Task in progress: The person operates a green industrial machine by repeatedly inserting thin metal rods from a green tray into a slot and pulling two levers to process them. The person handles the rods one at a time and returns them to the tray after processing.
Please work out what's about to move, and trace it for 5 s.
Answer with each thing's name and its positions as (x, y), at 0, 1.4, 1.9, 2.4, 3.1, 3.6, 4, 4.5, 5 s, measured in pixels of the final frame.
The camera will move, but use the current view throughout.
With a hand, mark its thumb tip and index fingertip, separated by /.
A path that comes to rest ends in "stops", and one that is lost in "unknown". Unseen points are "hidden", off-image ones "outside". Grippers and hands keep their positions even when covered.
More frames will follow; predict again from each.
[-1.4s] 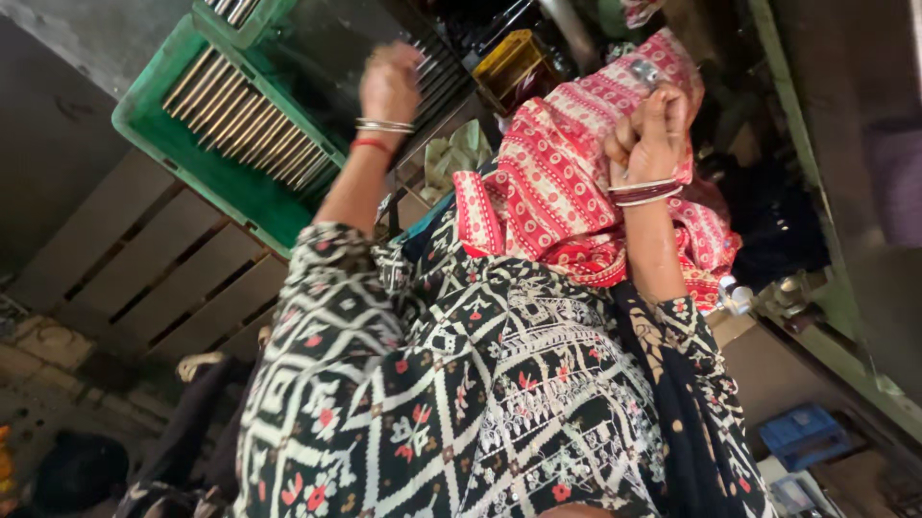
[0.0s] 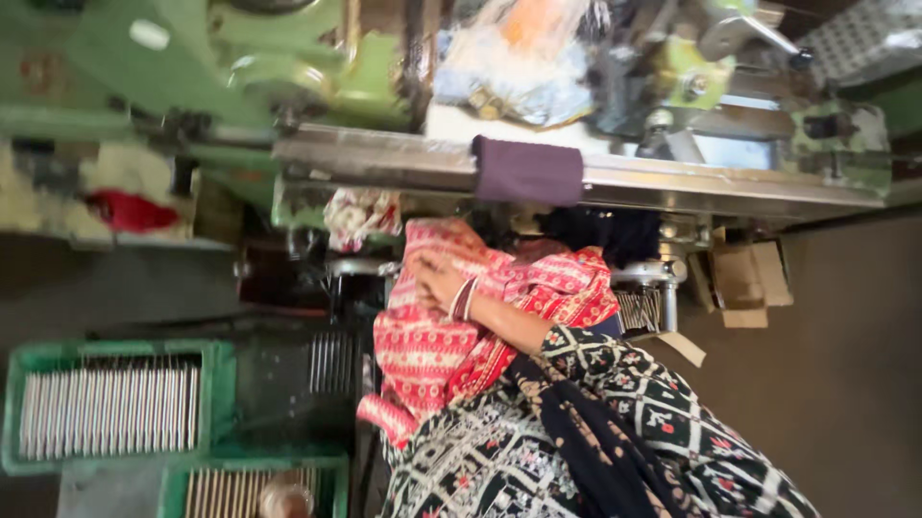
thin metal rod: hidden hidden hidden (384, 258) (541, 4) (549, 11) stops
small metal ring clamp: hidden (429, 258) (457, 299) (376, 282) outside outside outside stops
left hand: (311, 431)/(296, 427) (453, 257)/(437, 245) (479, 301)/(461, 301) (400, 252)/(375, 276) outside outside outside stops
right hand: (407, 264)/(409, 266) (445, 252)/(442, 266) (466, 273)/(468, 300) (584, 249)/(578, 254) (866, 21)/(861, 17) (773, 55)/(776, 43) (769, 68)/(773, 53) stops

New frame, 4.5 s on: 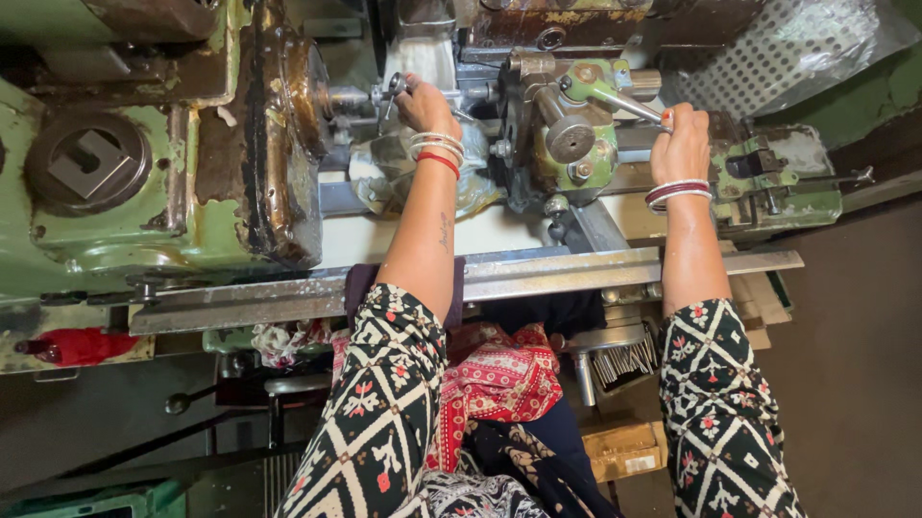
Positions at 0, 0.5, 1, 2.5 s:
thin metal rod: (444, 109) (442, 106) (441, 103) (428, 120)
left hand: (400, 66)/(407, 80) (398, 67)/(409, 78) (397, 66)/(411, 78) (372, 64)/(390, 66)
right hand: (670, 127)/(670, 112) (673, 127)/(670, 111) (673, 128)/(670, 111) (675, 105)/(673, 103)

